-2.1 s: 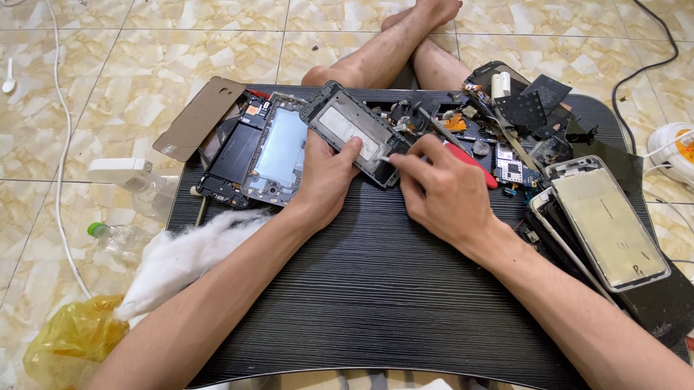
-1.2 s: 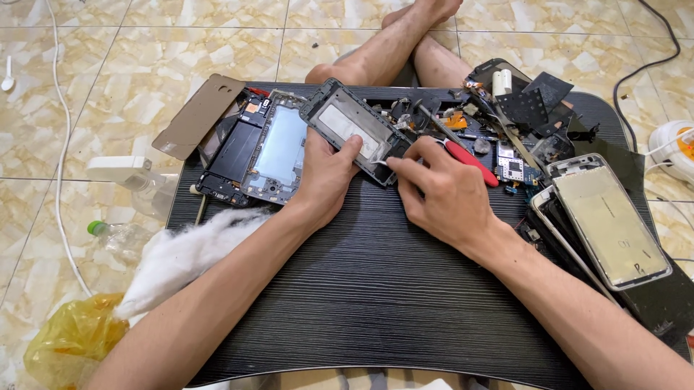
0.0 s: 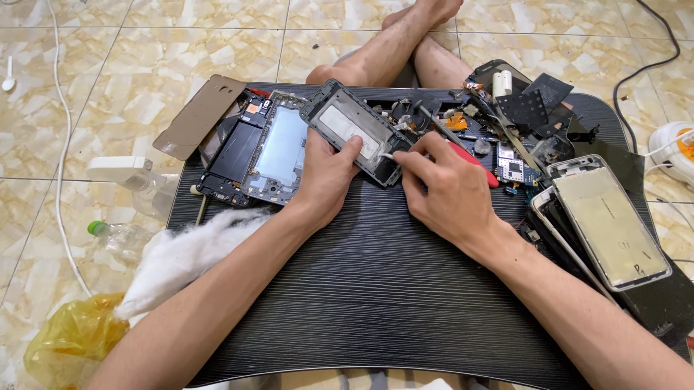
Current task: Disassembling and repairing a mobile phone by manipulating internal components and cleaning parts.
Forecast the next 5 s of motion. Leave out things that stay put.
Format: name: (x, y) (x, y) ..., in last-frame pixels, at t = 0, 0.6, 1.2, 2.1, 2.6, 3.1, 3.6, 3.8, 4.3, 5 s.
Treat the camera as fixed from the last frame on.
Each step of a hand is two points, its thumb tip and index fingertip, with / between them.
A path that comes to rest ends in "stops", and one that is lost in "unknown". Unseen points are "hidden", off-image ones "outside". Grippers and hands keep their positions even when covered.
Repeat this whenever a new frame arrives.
metal tweezers: (391, 157) (385, 162) (399, 152) (390, 160) (396, 166) (380, 184) (383, 182) (397, 158) (398, 153) (392, 155)
right hand: (407, 165)/(394, 162) (402, 165)/(391, 164) (412, 156)/(401, 152) (404, 162)/(393, 161) (401, 167)/(391, 159) (385, 187)/(377, 184) (389, 191)/(381, 190) (396, 162)/(393, 146) (405, 154)/(403, 155) (400, 157)/(394, 158)

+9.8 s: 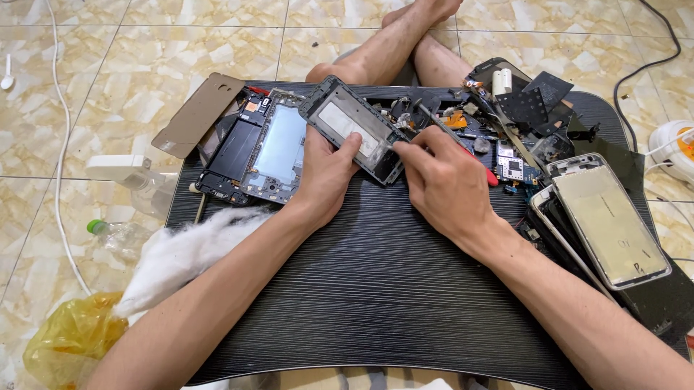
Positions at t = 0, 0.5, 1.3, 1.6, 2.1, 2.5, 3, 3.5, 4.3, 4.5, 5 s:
metal tweezers: (393, 148) (388, 156) (388, 154) (386, 158) (384, 162) (390, 153) (389, 154) (390, 155) (383, 162) stops
right hand: (409, 152)/(395, 149) (401, 159)/(391, 160) (401, 159)/(392, 161) (400, 161)/(390, 162) (397, 164)/(387, 167) (403, 156)/(395, 156) (402, 157)/(392, 158) (403, 158)/(393, 159) (395, 164)/(385, 167) stops

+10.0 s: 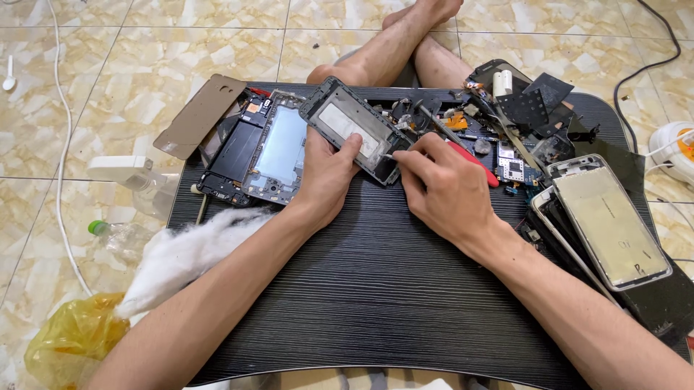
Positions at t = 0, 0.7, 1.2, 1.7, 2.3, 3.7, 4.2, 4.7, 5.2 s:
dark grey phone frame with silver plate: (354, 129) (353, 128) (361, 142) (369, 164) (360, 159) stops
metal tweezers: (393, 157) (384, 162) (393, 160) (392, 170) (280, 227) (338, 182) (336, 184) (330, 205) (335, 175)
white cotton wad: (182, 257) (182, 257) (182, 257) (182, 257) (182, 257) (230, 228) (234, 228) (235, 222) (236, 228)
left hand: (357, 133)/(337, 109) (356, 132)/(336, 109) (361, 141)/(335, 118) (373, 162)/(340, 138) (276, 74)/(280, 75) (311, 187)/(305, 186) (317, 183)/(318, 184) (307, 162)/(309, 158) (319, 174)/(318, 174)
right hand: (403, 159)/(395, 159) (398, 167)/(387, 165) (397, 165)/(393, 159) (399, 175)/(388, 166) (300, 234)/(280, 233) (345, 185)/(337, 181) (350, 182)/(343, 188) (345, 202)/(336, 209) (353, 178)/(342, 174)

